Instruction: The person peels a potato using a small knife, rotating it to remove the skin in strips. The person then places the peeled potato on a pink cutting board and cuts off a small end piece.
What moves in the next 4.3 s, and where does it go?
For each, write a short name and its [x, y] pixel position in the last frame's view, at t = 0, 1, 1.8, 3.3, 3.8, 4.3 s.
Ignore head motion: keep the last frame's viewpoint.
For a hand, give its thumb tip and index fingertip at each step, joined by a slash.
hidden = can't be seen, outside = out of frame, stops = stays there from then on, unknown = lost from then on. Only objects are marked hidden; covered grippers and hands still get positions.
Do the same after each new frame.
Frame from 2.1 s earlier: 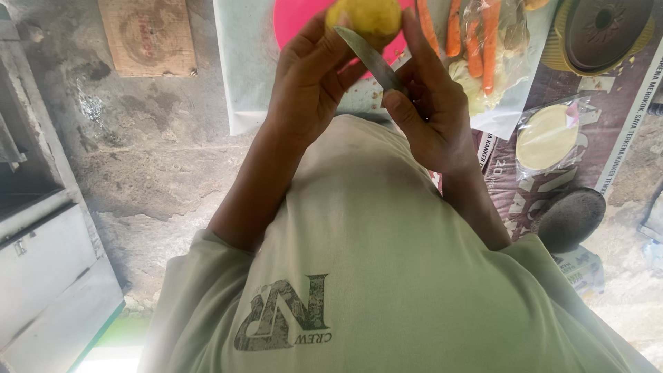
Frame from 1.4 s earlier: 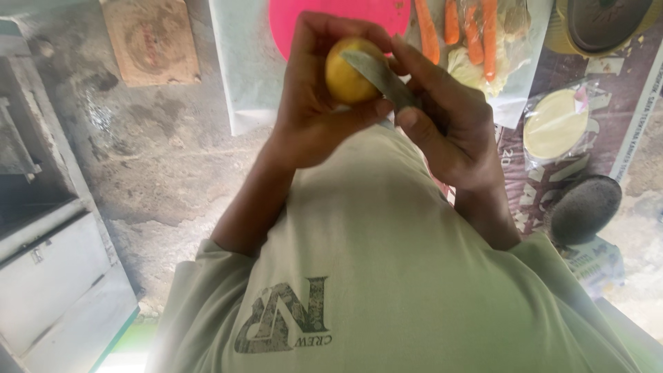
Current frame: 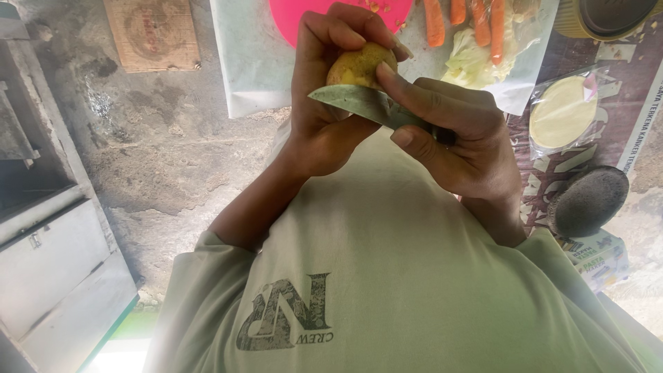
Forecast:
partly peeled yellow potato: [360, 70] [360, 72] [361, 85] [365, 95] [348, 64] [326, 51]
small knife with dark handle: [381, 110] [376, 109] [386, 117] [384, 104] [441, 79] [444, 57]
left hand: [401, 102]/[355, 53] [394, 87]/[363, 54] [384, 93]/[364, 66] [362, 117]/[376, 72] [355, 104]/[351, 32] [280, 28]/[311, 24]
right hand: [389, 136]/[390, 76] [390, 134]/[389, 75] [407, 140]/[392, 85] [397, 124]/[393, 80] [442, 73]/[460, 19] [442, 43]/[415, 34]

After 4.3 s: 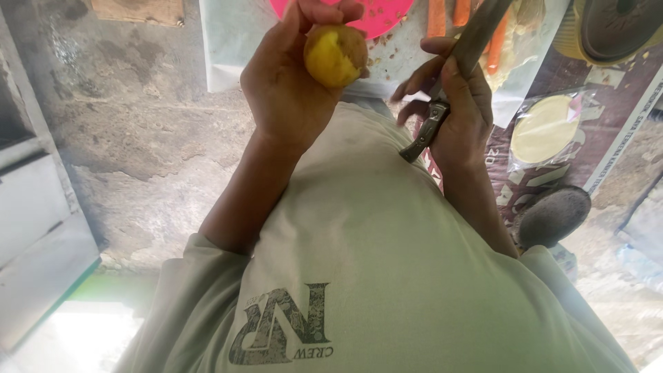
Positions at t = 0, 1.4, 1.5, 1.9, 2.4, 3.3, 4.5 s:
partly peeled yellow potato: [336, 56] [364, 57] [368, 60] [374, 63] [364, 66] [354, 73] [359, 54]
small knife with dark handle: [456, 75] [376, 121] [375, 125] [377, 128] [374, 130] [371, 125] [364, 111]
left hand: [286, 24]/[323, 24] [331, 13]/[364, 28] [338, 27]/[368, 37] [340, 40]/[369, 34] [320, 68]/[347, 41] [315, 45]/[351, 40] [322, 16]/[361, 27]
right hand: [457, 61]/[429, 44] [392, 143]/[390, 86] [391, 147]/[388, 89] [386, 154]/[395, 92] [382, 158]/[390, 92] [384, 151]/[391, 83] [374, 136]/[391, 77]

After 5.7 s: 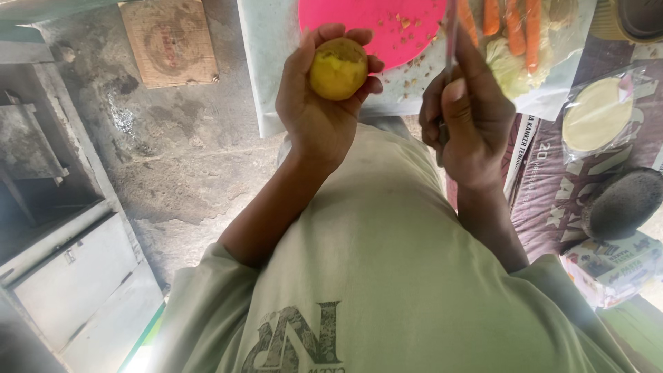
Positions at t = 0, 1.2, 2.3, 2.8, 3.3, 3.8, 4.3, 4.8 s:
partly peeled yellow potato: [339, 69] [356, 106] [361, 120] [365, 136] [383, 109] [359, 76] [340, 46] [329, 42]
small knife with dark handle: [449, 75] [372, 128] [373, 151] [357, 166] [373, 141] [369, 105] [365, 59] [424, 21]
left hand: [300, 40]/[340, 34] [309, 86]/[355, 84] [317, 108]/[360, 92] [316, 129]/[363, 102] [340, 78]/[381, 91] [334, 47]/[364, 60] [301, 12]/[347, 14] [281, 8]/[334, 13]
right hand: [456, 87]/[455, 38] [394, 151]/[381, 106] [392, 170]/[387, 116] [378, 181]/[381, 139] [380, 152]/[399, 118] [374, 120]/[390, 80] [369, 76]/[384, 26] [390, 1]/outside

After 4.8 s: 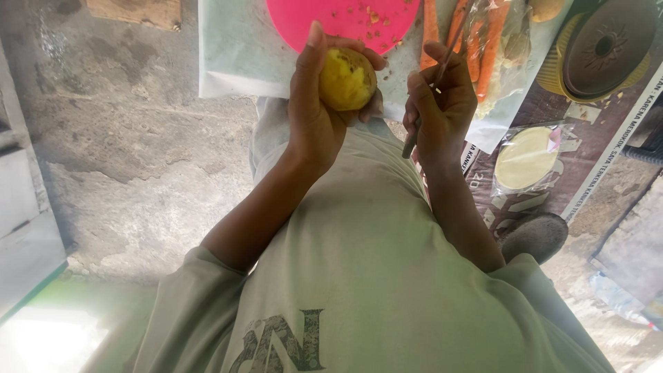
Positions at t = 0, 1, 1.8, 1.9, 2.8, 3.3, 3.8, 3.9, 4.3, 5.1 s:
partly peeled yellow potato: [346, 79] [337, 74] [355, 101] [360, 96] [349, 89] [335, 70] [343, 89] [349, 89] [374, 112] [390, 135]
small knife with dark handle: [437, 79] [371, 107] [394, 132] [395, 126] [370, 113] [462, 56] [475, 103] [463, 116] [398, 152] [402, 145]
left hand: [305, 35]/[356, 50] [337, 97]/[336, 36] [367, 144]/[358, 60] [370, 143]/[365, 56] [347, 127]/[350, 43] [294, 81]/[339, 31] [348, 107]/[341, 37] [348, 106]/[342, 39] [380, 146]/[355, 80] [389, 193]/[373, 106]
right hand: [412, 54]/[425, 21] [381, 126]/[387, 64] [398, 150]/[400, 99] [401, 150]/[405, 98] [375, 137]/[386, 82] [449, 91]/[495, 36] [493, 92]/[479, 58] [476, 109]/[471, 67] [408, 181]/[426, 112] [401, 165]/[428, 124]

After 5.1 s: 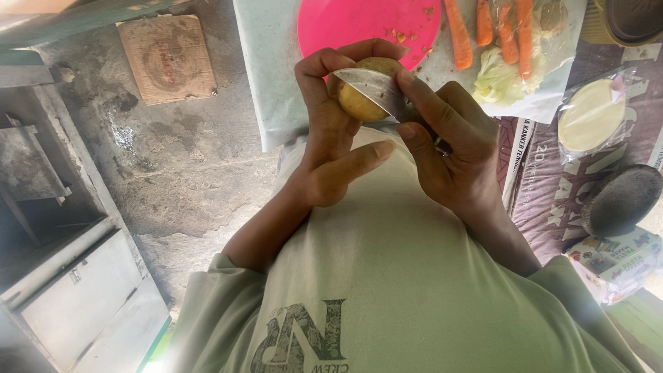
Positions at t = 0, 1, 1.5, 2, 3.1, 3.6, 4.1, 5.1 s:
partly peeled yellow potato: [371, 89] [325, 74] [348, 96] [350, 100] [356, 103] [352, 102] [348, 102] [355, 96]
small knife with dark handle: [392, 102] [461, 59] [373, 109] [372, 124] [370, 118] [369, 128] [369, 122] [385, 84]
left hand: [386, 146]/[347, 65] [290, 49]/[319, 44] [322, 82]/[353, 52] [321, 61]/[358, 63] [323, 64]/[362, 71] [323, 64]/[363, 77] [319, 64]/[357, 75] [323, 52]/[354, 54]
right hand: [397, 122]/[409, 74] [461, 82]/[458, 39] [382, 129]/[376, 81] [380, 143]/[375, 91] [383, 139]/[374, 101] [379, 153]/[373, 96] [380, 146]/[373, 90] [389, 108]/[395, 66]

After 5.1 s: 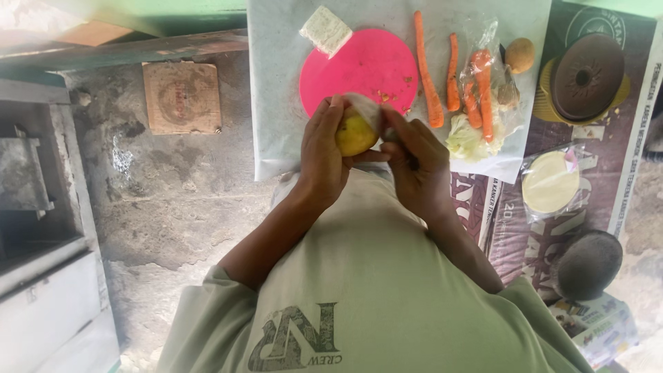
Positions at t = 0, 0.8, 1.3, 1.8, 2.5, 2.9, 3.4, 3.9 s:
partly peeled yellow potato: [355, 133] [356, 141] [361, 146] [378, 128] [378, 139] [374, 129] [370, 120] [367, 109]
small knife with dark handle: [381, 124] [385, 156] [388, 134] [395, 153] [402, 157] [399, 145] [415, 139] [408, 139]
left hand: [333, 97]/[357, 100] [340, 107]/[366, 110] [350, 112]/[373, 112] [369, 144]/[393, 98] [379, 152]/[382, 123] [380, 138]/[387, 111] [380, 139]/[373, 98] [375, 130]/[368, 83]
right hand: [383, 144]/[390, 112] [389, 171]/[385, 130] [394, 156]/[396, 120] [400, 172]/[400, 130] [408, 176]/[405, 138] [402, 165]/[399, 128] [423, 159]/[432, 111] [413, 155]/[422, 102]

